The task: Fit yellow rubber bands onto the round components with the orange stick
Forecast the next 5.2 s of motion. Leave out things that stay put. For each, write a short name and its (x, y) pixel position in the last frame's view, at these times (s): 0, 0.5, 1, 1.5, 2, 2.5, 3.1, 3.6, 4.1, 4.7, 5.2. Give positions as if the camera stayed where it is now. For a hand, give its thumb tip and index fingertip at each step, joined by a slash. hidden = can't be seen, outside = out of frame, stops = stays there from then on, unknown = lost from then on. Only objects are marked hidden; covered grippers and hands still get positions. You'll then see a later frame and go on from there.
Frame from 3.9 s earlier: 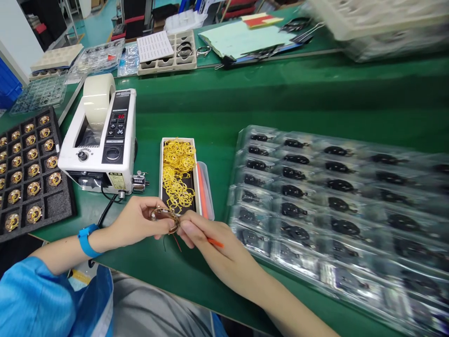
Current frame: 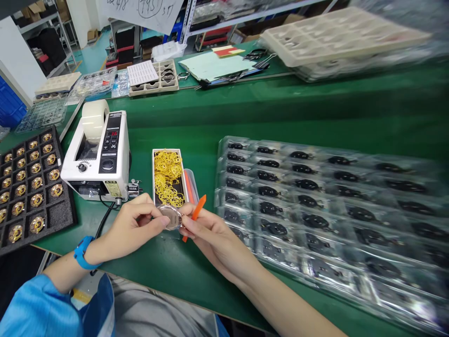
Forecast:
orange stick: (194, 217) (194, 218) (199, 215) (187, 228) (219, 167) (226, 131) (252, 197) (216, 224) (236, 243) (197, 252) (245, 233)
round gold watch case: (170, 218) (169, 218) (170, 214) (155, 240) (183, 177) (219, 132) stops
round gold watch case: (56, 190) (56, 190) (56, 190) (56, 190) (57, 192) (58, 194) (137, 216) (157, 202) (160, 203) (162, 211) (157, 214)
piece of clear tape: (170, 223) (168, 222) (168, 217) (165, 231) (188, 177) hidden hidden hidden hidden hidden hidden
left hand: (173, 218)/(165, 232) (167, 217)/(160, 232) (153, 203)/(147, 210) (185, 252)/(187, 225) (62, 201)/(66, 198) (60, 195)/(57, 194) (132, 211)/(132, 198) (159, 206)/(162, 191) (163, 210)/(167, 190) (165, 211)/(168, 197) (172, 221)/(168, 208)
right hand: (183, 215)/(181, 227) (180, 215)/(180, 227) (185, 213)/(181, 223) (176, 225)/(172, 230) (195, 171)/(198, 184) (218, 134)/(213, 137) (242, 170)/(202, 200) (187, 214)/(180, 217) (203, 233)/(190, 230) (188, 238)/(166, 232) (210, 214)/(196, 214)

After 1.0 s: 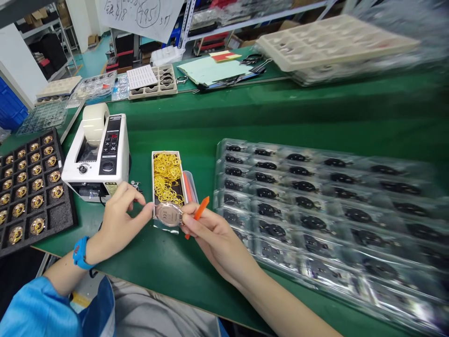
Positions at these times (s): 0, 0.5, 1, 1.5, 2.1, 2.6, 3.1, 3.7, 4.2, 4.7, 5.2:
orange stick: (197, 216) (186, 229) (217, 169) (224, 134) (249, 198) (214, 225) (234, 243) (196, 253) (243, 234) (232, 245) (192, 228)
round gold watch case: (168, 214) (154, 240) (181, 179) (252, 139) stops
round gold watch case: (57, 192) (57, 192) (57, 194) (58, 196) (136, 218) (156, 204) (160, 204) (162, 212) (156, 215) (154, 217) (166, 221)
yellow rubber band: hidden hidden hidden hidden hidden hidden (166, 210) (163, 214) (164, 216) (165, 218) (166, 221)
piece of clear tape: (167, 218) (164, 232) (187, 178) hidden hidden hidden hidden hidden hidden hidden hidden
left hand: (152, 204)/(147, 212) (184, 252)/(186, 226) (63, 202)/(67, 199) (60, 196)/(58, 195) (131, 212)/(132, 200) (158, 207)/(161, 193) (162, 211)/(166, 191) (164, 212)/(167, 198) (171, 223)/(168, 209) (169, 216)/(165, 214) (169, 234)/(175, 204)
right hand: (183, 214)/(180, 225) (175, 226)/(171, 231) (193, 173)/(197, 186) (216, 137)/(211, 140) (238, 172)/(201, 201) (186, 215)/(179, 218) (202, 234)/(189, 231) (188, 239)/(166, 233) (209, 215)/(195, 215) (205, 226)/(186, 223) (176, 215)/(173, 218)

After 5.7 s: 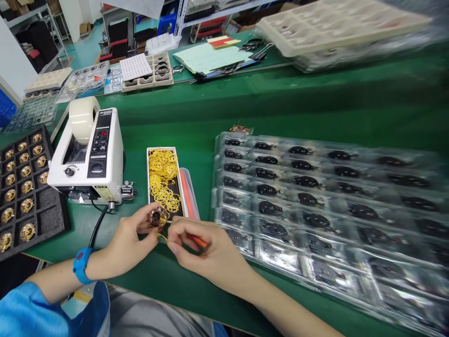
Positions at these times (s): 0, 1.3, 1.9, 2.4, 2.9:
orange stick: (199, 242) (275, 214) (186, 211) (184, 211) (170, 213)
yellow rubber band: (162, 218) (153, 214) hidden hidden hidden
left hand: (158, 231)/(162, 204) (159, 227)/(158, 198) (159, 229)/(161, 202) (159, 231)/(163, 204) (165, 222)/(157, 208)
right hand: (172, 237)/(180, 250) (280, 212)/(264, 208) (159, 211)/(163, 222) (160, 212)/(163, 222) (159, 211)/(160, 219)

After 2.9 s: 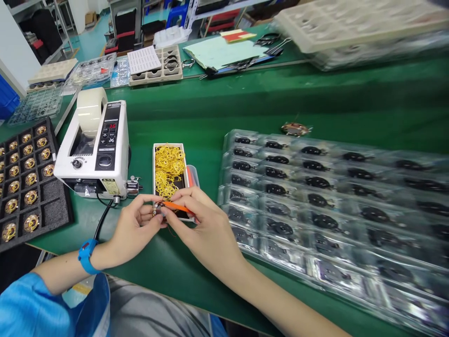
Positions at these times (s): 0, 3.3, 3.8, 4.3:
orange stick: (178, 208) (199, 234) (198, 239) (237, 246)
round gold watch case: (161, 210) (157, 212) (160, 211) (169, 220)
dark round cover plate: (161, 211) hidden hidden (169, 219)
right hand: (167, 206)/(167, 214) (169, 223)/(168, 216) (155, 239)/(163, 229) (178, 249)/(165, 248)

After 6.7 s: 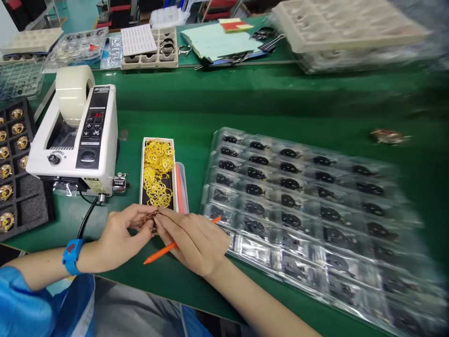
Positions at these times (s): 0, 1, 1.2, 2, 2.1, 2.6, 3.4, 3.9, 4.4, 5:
orange stick: (181, 242) (180, 254) (183, 249) (191, 220) (191, 219) (220, 224) (192, 225) (187, 222) (184, 221) (184, 218)
round gold watch case: (153, 221) (144, 218) (145, 220) (151, 209) (149, 207) (160, 211) (151, 219) (158, 224) stops
dark round cover plate: hidden (143, 215) (143, 216) (151, 207) (149, 205) (159, 210) (150, 220) (157, 226) stops
piece of clear tape: hidden hidden hidden hidden hidden hidden (93, 201) (155, 225) (154, 229) (155, 225)
left hand: (154, 223)/(158, 212) (154, 226)/(145, 214) (154, 227)/(146, 217) (158, 207)/(147, 213) (151, 204)/(145, 211) (127, 217)/(127, 204) (90, 203)/(88, 217) (157, 220)/(144, 228) (156, 219)/(144, 228) (152, 219)/(141, 226)
right hand: (159, 223)/(155, 219) (160, 223)/(152, 228) (158, 222)/(161, 239) (163, 209)/(167, 235) (163, 209)/(166, 234) (164, 223)/(166, 225) (158, 227)/(157, 229) (170, 226)/(169, 231) (166, 228)/(168, 233) (164, 227)/(165, 229)

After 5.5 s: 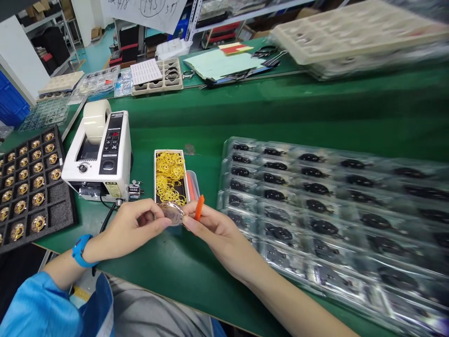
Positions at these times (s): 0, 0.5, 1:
left hand: (171, 218)/(160, 225) (177, 234)/(163, 238) (169, 218)/(159, 227)

